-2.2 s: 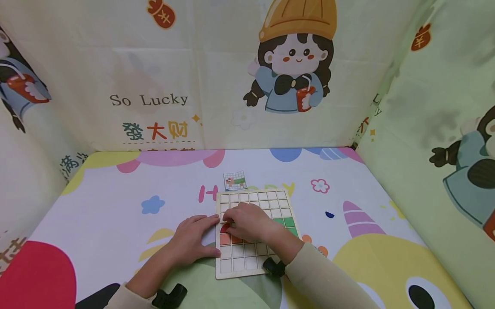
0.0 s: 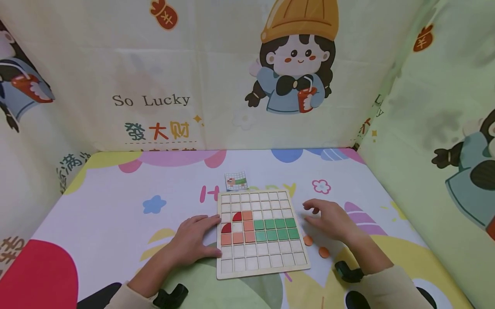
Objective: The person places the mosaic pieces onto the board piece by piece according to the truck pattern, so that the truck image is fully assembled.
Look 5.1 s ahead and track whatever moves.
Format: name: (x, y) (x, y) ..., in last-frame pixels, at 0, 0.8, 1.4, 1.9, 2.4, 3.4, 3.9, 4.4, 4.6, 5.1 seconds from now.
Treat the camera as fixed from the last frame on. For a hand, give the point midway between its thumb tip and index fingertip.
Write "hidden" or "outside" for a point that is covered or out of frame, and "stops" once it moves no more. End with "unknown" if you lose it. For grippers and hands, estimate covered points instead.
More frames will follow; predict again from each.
dark blue semicircle mosaic piece: hidden (330, 215) (330, 215) (325, 216) (327, 216) (312, 216) (294, 213) (276, 214) (270, 214) (256, 216)
right hand: (305, 214) (327, 217) (328, 218) (325, 219) (326, 217) (311, 217) (292, 214) (274, 216) (267, 217) (253, 218)

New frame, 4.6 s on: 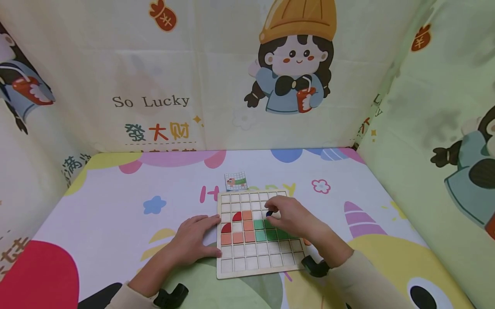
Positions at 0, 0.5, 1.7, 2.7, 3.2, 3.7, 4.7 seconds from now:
dark blue semicircle mosaic piece: (269, 214) (255, 215) (236, 226) stops
right hand: (266, 216) (252, 218) (233, 229) (234, 229) (234, 228) (235, 228) (269, 222)

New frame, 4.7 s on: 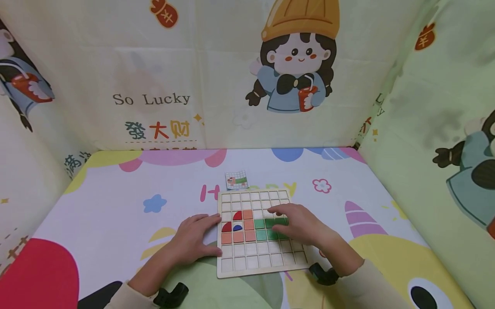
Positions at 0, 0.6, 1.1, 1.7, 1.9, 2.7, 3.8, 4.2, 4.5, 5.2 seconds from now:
orange round mosaic piece: (308, 240) (308, 240) (308, 240) (308, 240) (308, 240) (307, 239) (308, 238) (308, 238) (307, 236) (280, 237)
right hand: (271, 222) (292, 229) (302, 234) (305, 236) (305, 237) (306, 240) (306, 242) (307, 242) (306, 239) (278, 240)

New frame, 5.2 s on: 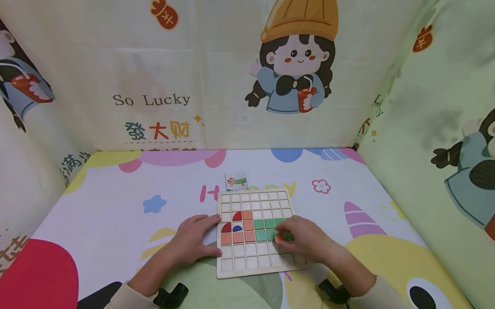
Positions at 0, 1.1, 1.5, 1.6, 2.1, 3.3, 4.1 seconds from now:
orange round mosaic piece: (279, 237) (242, 246) (240, 248) stops
right hand: (278, 241) (239, 249) (236, 251) (236, 251) (236, 251) (235, 252) (238, 247)

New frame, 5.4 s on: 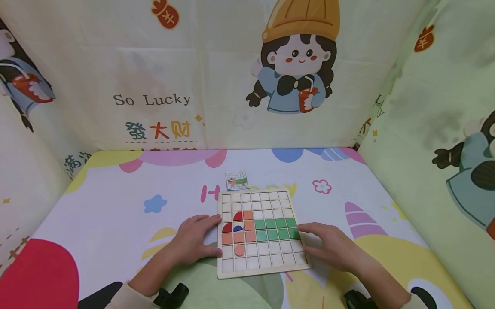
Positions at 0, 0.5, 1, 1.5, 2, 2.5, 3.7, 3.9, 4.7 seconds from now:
orange round mosaic piece: (324, 252) (324, 252) (325, 247) (322, 242) (322, 241) (314, 240) (290, 243) (288, 244) (287, 248)
right hand: (302, 243) (316, 248) (324, 246) (324, 246) (323, 247) (314, 244) (289, 248) (289, 248) (286, 252)

